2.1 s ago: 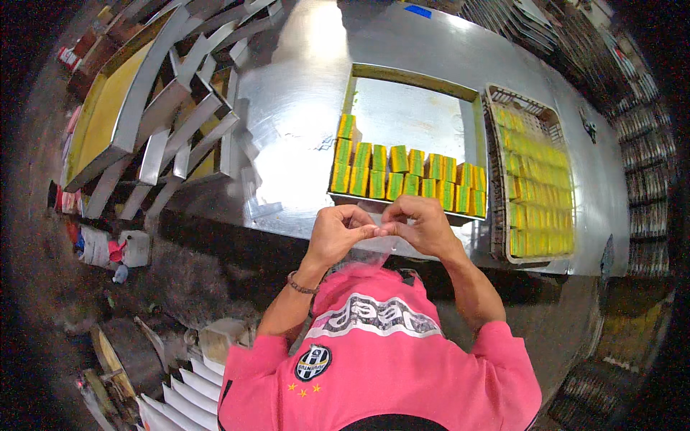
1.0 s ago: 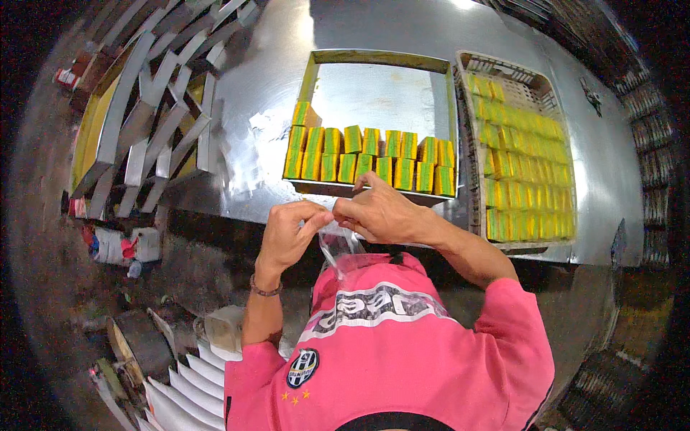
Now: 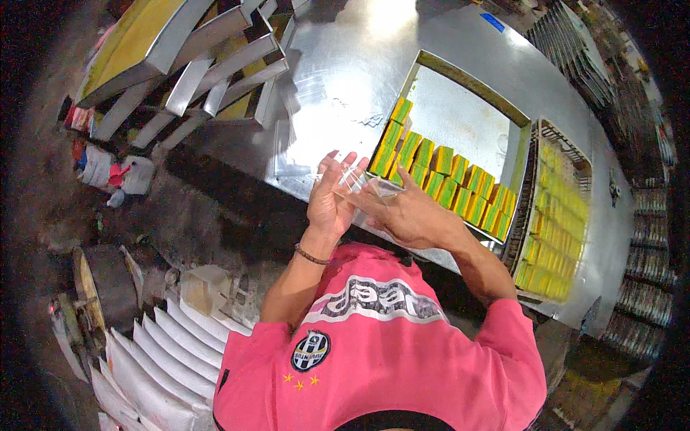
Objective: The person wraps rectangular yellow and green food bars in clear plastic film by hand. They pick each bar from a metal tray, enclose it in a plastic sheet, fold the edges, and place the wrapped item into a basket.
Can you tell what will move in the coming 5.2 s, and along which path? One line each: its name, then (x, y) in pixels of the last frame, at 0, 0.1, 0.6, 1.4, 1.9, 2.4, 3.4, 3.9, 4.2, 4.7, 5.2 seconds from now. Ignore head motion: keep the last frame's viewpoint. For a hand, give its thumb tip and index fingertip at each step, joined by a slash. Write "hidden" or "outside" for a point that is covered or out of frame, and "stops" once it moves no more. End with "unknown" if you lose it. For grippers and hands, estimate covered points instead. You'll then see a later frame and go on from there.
clear plastic bag: (361, 196) (357, 190) (279, 142) (313, 162) (381, 176) (373, 193) (328, 135) (368, 128) (397, 149) (444, 144) (480, 133)
yellow and green food bar: (402, 110) (402, 110) (413, 113) (426, 172) (444, 176) (444, 176) (445, 175) (443, 186) (452, 205) (490, 203) (511, 218)
left hand: (332, 163)/(335, 156) (329, 156)/(335, 158) (252, 147)/(263, 151) (287, 152)/(297, 151) (334, 153)/(347, 159) (338, 173)/(352, 180) (294, 128)/(309, 135) (329, 105)/(342, 116) (346, 102)/(364, 117) (446, 205)/(454, 140) (461, 170)/(474, 118)
right hand: (373, 224)/(352, 192) (359, 222)/(342, 183) (397, 107)/(425, 106) (443, 199)/(435, 175) (422, 222)/(419, 201) (394, 238)/(382, 212) (453, 175)/(458, 164) (433, 222)/(467, 155) (442, 227)/(461, 155) (491, 216)/(497, 163) (504, 238)/(520, 176)

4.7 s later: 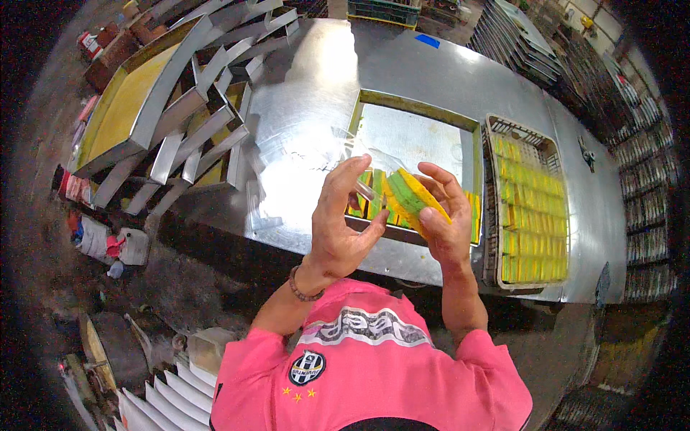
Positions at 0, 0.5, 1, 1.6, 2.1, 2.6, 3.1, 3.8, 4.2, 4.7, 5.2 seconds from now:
clear plastic bag: (361, 164) (382, 144) (386, 143) (373, 102) (370, 72) (369, 74) (368, 70) (364, 48) (360, 56) (342, 54) (336, 56)
yellow and green food bar: (414, 201) (432, 207) (409, 190) (388, 173) (390, 160) (394, 142) (395, 133) (398, 130) (391, 138) (390, 132) (397, 130)
left hand: (381, 216)/(361, 158) (380, 181)/(363, 134) (368, 195)/(367, 189) (352, 188)/(349, 182) (354, 180)/(353, 175) (361, 158)/(354, 153) (361, 155)/(367, 146) (362, 174)/(341, 143) (367, 157)/(361, 139) (366, 148)/(358, 138) (369, 143)/(369, 127)
right hand: (420, 213)/(422, 166) (434, 227)/(443, 170) (393, 215)/(423, 162) (359, 202)/(405, 162) (360, 184)/(393, 145) (365, 170)/(395, 132) (368, 153)/(402, 119) (383, 151)/(408, 109) (395, 146)/(400, 106) (382, 149)/(392, 108) (372, 153)/(390, 102)

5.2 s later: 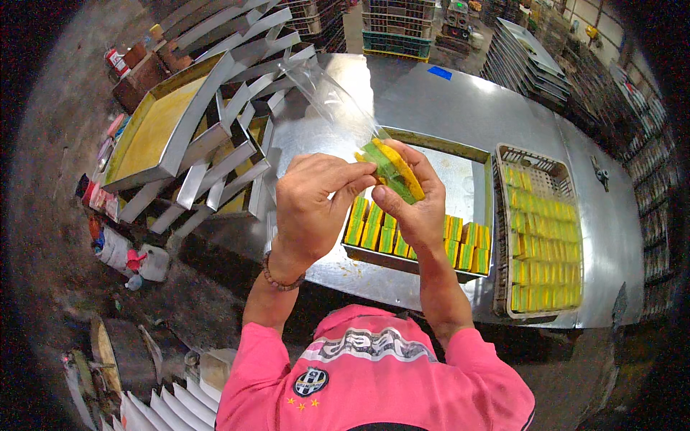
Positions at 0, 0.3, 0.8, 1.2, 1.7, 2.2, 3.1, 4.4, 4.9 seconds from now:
clear plastic bag: (336, 105) (331, 108) (328, 106) (331, 102) (335, 113) (308, 122) (332, 111) (359, 121) (320, 142)
yellow and green food bar: (391, 170) (390, 169) (389, 165) (385, 165) (383, 164) (377, 176) (377, 177) (385, 183) (388, 187)
left hand: (368, 183)/(366, 169) (371, 186)/(364, 173) (362, 190)/(360, 193) (361, 192)/(355, 183) (361, 203)/(362, 193) (369, 200)/(342, 133) (392, 209)/(359, 147) (405, 204)/(374, 142) (393, 213)/(368, 150)
right hand: (370, 192)/(388, 143) (364, 186)/(388, 142) (367, 182)/(397, 139) (356, 186)/(397, 140) (357, 188)/(389, 138) (357, 210)/(397, 134) (409, 178)/(409, 140) (422, 176)/(413, 148) (428, 199)/(419, 149)

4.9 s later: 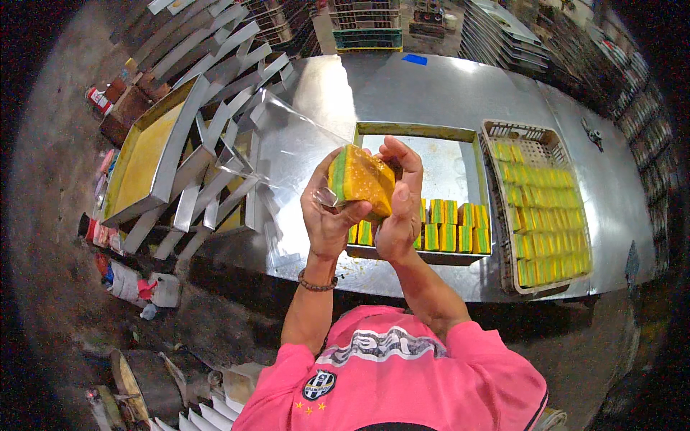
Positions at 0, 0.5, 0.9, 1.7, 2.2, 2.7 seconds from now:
clear plastic bag: (289, 149) (270, 165) (273, 180) (271, 163) (284, 177) (280, 181)
yellow and green food bar: (362, 181) (336, 181) (343, 185) (342, 181) (343, 184) (333, 189)
left hand: (369, 206)/(340, 148) (345, 205)/(320, 144) (370, 218)/(319, 139) (345, 202)/(312, 133) (375, 213)/(340, 153) (360, 205)/(323, 159)
right hand: (401, 187)/(389, 139) (396, 197)/(392, 135) (393, 174)/(369, 138) (395, 165)/(360, 143) (398, 168)/(363, 141) (380, 172)/(363, 147)

